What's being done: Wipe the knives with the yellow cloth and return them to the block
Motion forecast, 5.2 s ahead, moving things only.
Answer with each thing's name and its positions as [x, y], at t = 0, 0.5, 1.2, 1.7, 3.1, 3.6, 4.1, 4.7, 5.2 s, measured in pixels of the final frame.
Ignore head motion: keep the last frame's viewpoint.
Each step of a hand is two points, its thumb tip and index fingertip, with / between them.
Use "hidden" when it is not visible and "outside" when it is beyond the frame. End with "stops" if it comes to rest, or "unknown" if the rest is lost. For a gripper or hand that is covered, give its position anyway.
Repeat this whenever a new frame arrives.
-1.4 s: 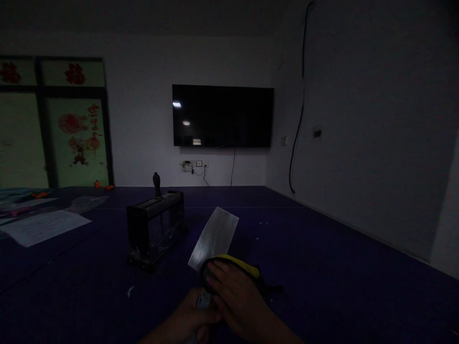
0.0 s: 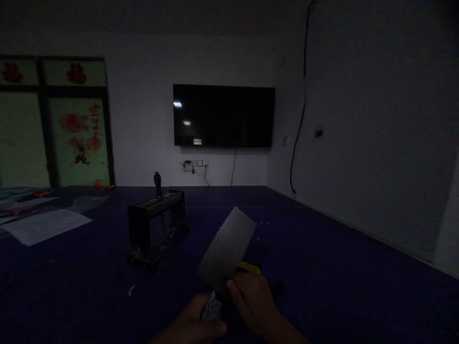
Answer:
steel cleaver with patterned handle: [224, 260] [220, 256] [235, 263] [233, 259] [155, 166] [143, 162] [144, 165] [156, 177] [162, 187]
left hand: [225, 327]/[221, 315] [221, 316]/[221, 307] [216, 287]/[209, 285] [215, 286]/[207, 282] [151, 133]/[150, 140] [143, 129]/[137, 139] [147, 135]/[142, 145] [162, 151]/[156, 156] [168, 175]/[164, 176]
right hand: [230, 282]/[231, 295] [235, 276]/[228, 272] [244, 270]/[237, 279] [241, 255]/[243, 277] [218, 284]/[203, 312] [221, 285]/[204, 312] [227, 269]/[205, 311] stops

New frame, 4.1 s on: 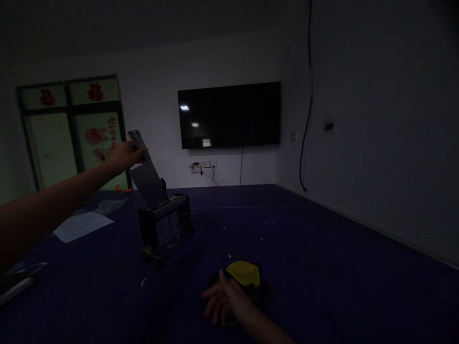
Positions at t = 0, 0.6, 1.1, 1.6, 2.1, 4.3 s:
steel cleaver with patterned handle: [146, 177] [156, 186] [162, 194] [168, 190] [166, 194] [166, 194]
slim black-handled knife: [164, 188] hidden hidden hidden hidden [214, 258]
left hand: [146, 151]/[143, 159] [161, 163]/[157, 167] [168, 182]/[165, 184] [172, 192]/[167, 195] [167, 184]/[164, 191] [223, 308]/[237, 305]
right hand: [219, 267]/[200, 302] [221, 267]/[201, 302] [219, 268]/[202, 301] [219, 269]/[201, 301] [220, 269]/[202, 300] [221, 277]/[217, 274]

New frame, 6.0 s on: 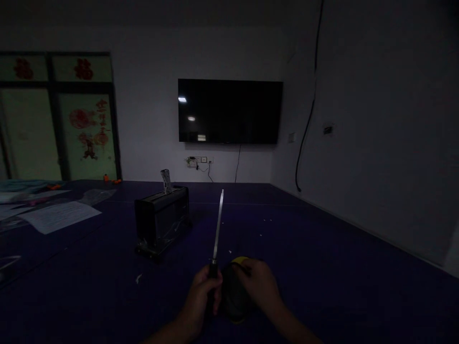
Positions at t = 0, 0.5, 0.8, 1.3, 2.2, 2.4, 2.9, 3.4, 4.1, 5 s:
slim black-handled knife: [217, 243] [228, 249] [231, 251] [236, 253] stops
left hand: [220, 279]/[221, 279] [225, 290]/[226, 289] [227, 294]/[229, 291] [229, 298]/[233, 295] [228, 303]/[232, 302] [226, 302]/[230, 303] [226, 303]/[230, 302] stops
right hand: [236, 265]/[237, 275] [242, 253]/[236, 262] [236, 266]/[232, 264] [231, 284]/[225, 275] [227, 276]/[225, 279] [227, 275]/[224, 280] [229, 272]/[227, 278] [228, 271]/[221, 275] [228, 271]/[226, 277] [228, 271]/[226, 274]

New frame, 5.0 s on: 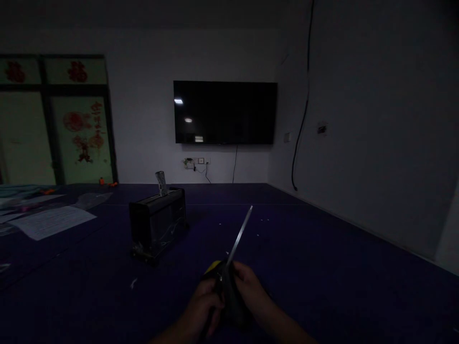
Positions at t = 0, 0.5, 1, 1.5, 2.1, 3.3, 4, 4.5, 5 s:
yellow and dark grey cloth: [231, 289] [231, 291] [231, 288] [233, 287] [234, 288] [235, 286] [236, 288] [233, 287] [239, 279]
slim black-handled knife: [233, 251] [234, 252] [235, 251] [234, 252] [233, 252] [237, 250] [234, 252] [236, 250] [242, 248]
right hand: [222, 273]/[220, 276] [223, 269]/[220, 276] [225, 267]/[223, 272] [227, 267]/[223, 267] [226, 269]/[221, 272] [228, 262]/[225, 263] [224, 276]/[222, 273] [225, 270]/[224, 267] [235, 257]/[233, 256]

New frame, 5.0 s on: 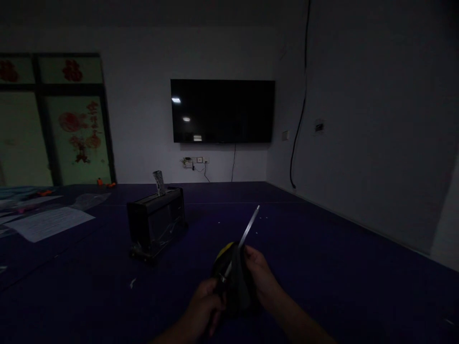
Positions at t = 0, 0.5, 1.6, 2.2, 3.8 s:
yellow and dark grey cloth: [238, 276] [239, 280] [241, 273] [240, 273] [246, 269]
slim black-handled knife: [240, 246] [241, 247] [237, 254] stops
right hand: [233, 254]/[232, 254] [232, 257]/[231, 256] [241, 249]/[239, 252] [238, 251]/[236, 248] [246, 244]/[243, 247]

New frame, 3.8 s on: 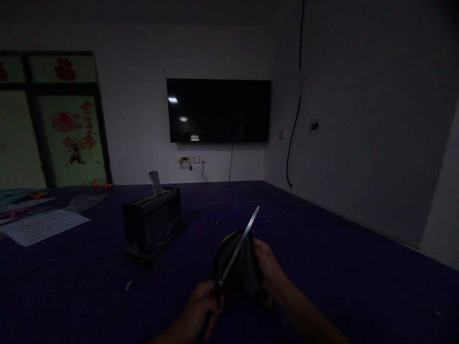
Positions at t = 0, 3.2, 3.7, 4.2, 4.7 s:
yellow and dark grey cloth: [242, 268] hidden hidden hidden [266, 250]
slim black-handled knife: [235, 254] [235, 271] [239, 268] [241, 258] [242, 266]

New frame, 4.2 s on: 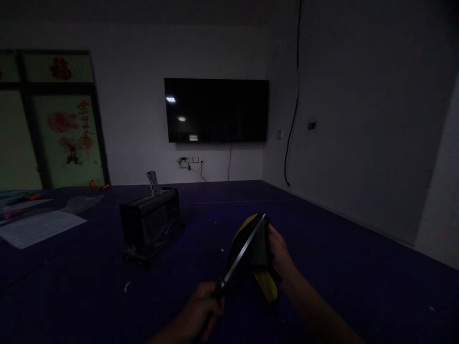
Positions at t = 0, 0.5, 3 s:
slim black-handled knife: [240, 257] [241, 265] [235, 245]

